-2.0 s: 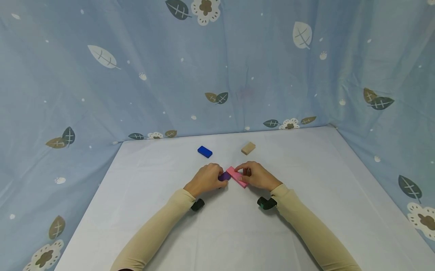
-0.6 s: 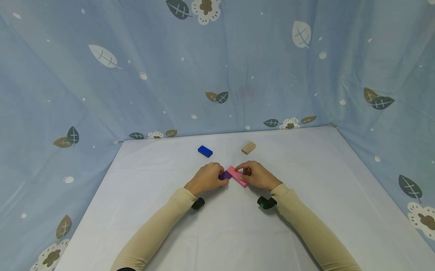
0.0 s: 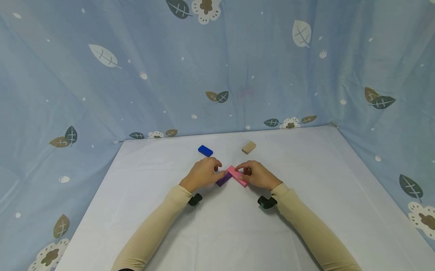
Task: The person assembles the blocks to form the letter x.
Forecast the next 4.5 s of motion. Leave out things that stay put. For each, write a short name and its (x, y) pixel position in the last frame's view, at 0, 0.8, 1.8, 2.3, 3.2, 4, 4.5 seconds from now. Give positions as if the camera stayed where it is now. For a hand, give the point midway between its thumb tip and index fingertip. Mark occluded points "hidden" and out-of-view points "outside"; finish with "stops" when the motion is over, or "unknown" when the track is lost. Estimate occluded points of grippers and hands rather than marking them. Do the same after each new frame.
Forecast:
left hand: (222, 172) (224, 160) (223, 166) (225, 169) (227, 175) stops
right hand: (236, 176) (236, 176) (236, 175) (236, 176) (236, 175) (236, 175) (240, 163)

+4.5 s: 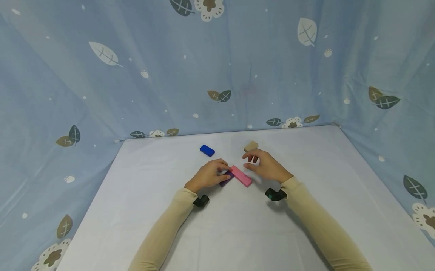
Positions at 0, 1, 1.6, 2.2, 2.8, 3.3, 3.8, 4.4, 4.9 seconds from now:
right hand: (243, 163) (257, 145) (256, 146) (254, 147) (251, 148) stops

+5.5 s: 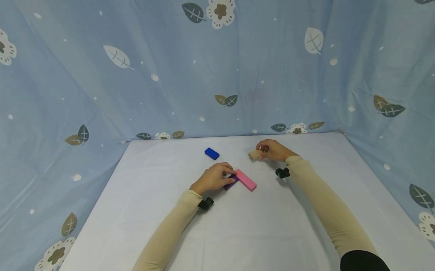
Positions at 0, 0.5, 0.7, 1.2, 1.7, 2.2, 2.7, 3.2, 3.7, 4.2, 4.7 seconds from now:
beige wooden block: (256, 154) (254, 155) (254, 155) (252, 157) (249, 160) (248, 161) (247, 163) (247, 164) stops
right hand: (256, 155) (255, 155) (255, 155) (253, 157) (250, 160) (248, 162) (248, 163) stops

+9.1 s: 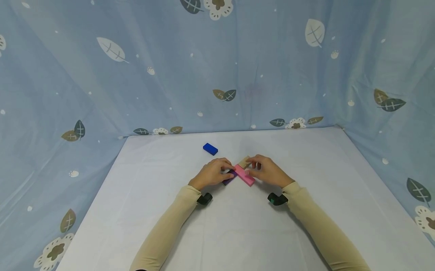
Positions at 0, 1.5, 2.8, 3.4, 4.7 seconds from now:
left hand: (234, 174) (234, 174) (230, 164) (215, 146) (208, 148)

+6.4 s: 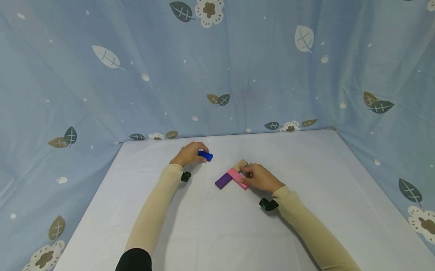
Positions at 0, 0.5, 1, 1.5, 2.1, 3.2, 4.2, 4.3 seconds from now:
blue block: (205, 155) (206, 156) (207, 156) (211, 157) (214, 157) (218, 161) (221, 164) (221, 164)
left hand: (206, 157) (207, 159) (208, 158) (211, 159) (214, 160) (219, 164) (222, 167) (222, 168)

